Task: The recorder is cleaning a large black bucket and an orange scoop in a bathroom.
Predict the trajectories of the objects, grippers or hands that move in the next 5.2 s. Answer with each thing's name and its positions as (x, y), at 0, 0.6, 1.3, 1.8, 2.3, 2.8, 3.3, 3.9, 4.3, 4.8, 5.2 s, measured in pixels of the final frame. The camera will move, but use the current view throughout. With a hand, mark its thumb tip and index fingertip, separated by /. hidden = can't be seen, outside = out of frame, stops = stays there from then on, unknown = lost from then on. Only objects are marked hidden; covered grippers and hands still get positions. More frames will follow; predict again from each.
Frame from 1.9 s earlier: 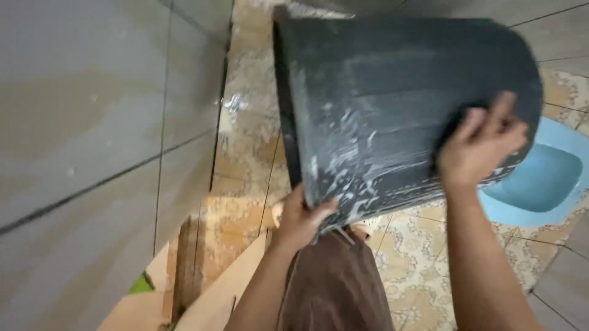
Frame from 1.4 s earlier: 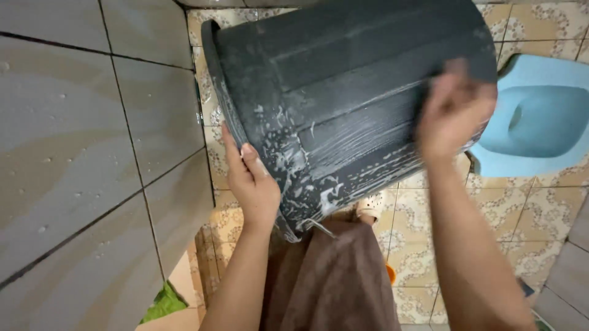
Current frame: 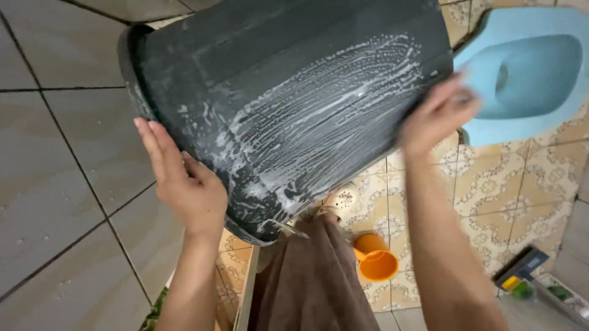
large black bucket: (287, 103) (286, 97) (293, 89) (283, 85) (259, 77) (248, 56) (267, 94) (256, 93) (261, 95) (267, 94) (274, 99)
dark scouring pad: (416, 109) (342, 120) (234, 137) (179, 113) (187, 90) (155, 78) (204, 181) (189, 132) (224, 187) (220, 141) (226, 138)
left hand: (182, 157)/(153, 123) (184, 165)/(150, 121) (179, 160)/(149, 130) (174, 164)/(147, 141) (171, 166)/(145, 143) (177, 178)/(154, 154) (181, 145)/(163, 123) (151, 117)/(136, 92) (163, 124)/(145, 99) (161, 110)/(141, 87) (170, 118)/(146, 97)
right hand: (429, 88)/(441, 87) (448, 34)/(468, 30) (251, 123)/(251, 95) (180, 115)/(171, 95) (186, 90)/(183, 71) (144, 85)/(147, 49) (203, 198)/(196, 169) (187, 150)/(177, 118) (218, 199)/(210, 172) (212, 146)/(207, 118) (222, 143)/(215, 115)

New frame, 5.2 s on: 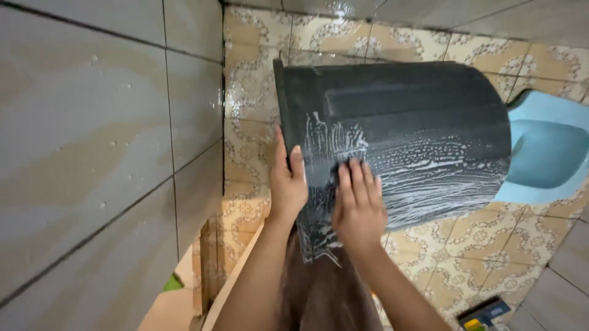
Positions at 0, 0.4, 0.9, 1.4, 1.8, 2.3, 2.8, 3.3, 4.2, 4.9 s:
large black bucket: (391, 150) (398, 147) (403, 146) (400, 146) (396, 153) (396, 145) (410, 122) (404, 100) (410, 124) (414, 122)
dark scouring pad: (348, 175) (363, 151) (362, 144) (373, 142) (420, 128) (448, 98) (487, 95) (436, 87) (354, 117) (349, 155)
left hand: (297, 148)/(277, 126) (304, 142)/(279, 113) (304, 142)/(302, 115) (303, 140)/(301, 113) (299, 137)/(296, 111) (304, 132)/(291, 112) (341, 150)/(328, 135) (340, 166)/(323, 150) (318, 126)/(308, 122) (317, 123)/(312, 115)
right hand: (341, 178)/(345, 155) (363, 161)/(365, 143) (362, 161)/(364, 135) (384, 146)/(382, 127) (421, 125)/(425, 109) (448, 98)/(455, 81) (487, 85)/(494, 75) (432, 91)/(435, 74) (347, 133)/(350, 110) (350, 167)/(352, 146)

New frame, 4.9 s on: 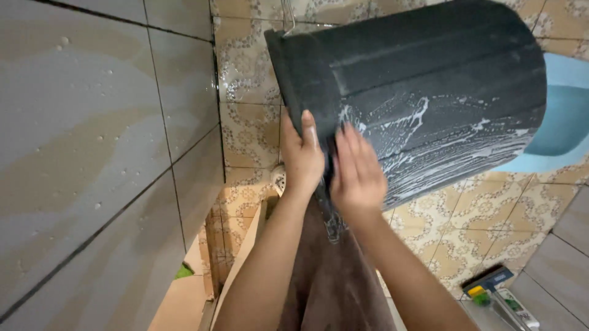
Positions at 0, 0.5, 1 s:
large black bucket: (407, 109) (414, 110) (420, 112)
dark scouring pad: (341, 147) (337, 141) (338, 119)
right hand: (342, 159)/(344, 138) (332, 162)/(334, 135) (333, 142)/(327, 117)

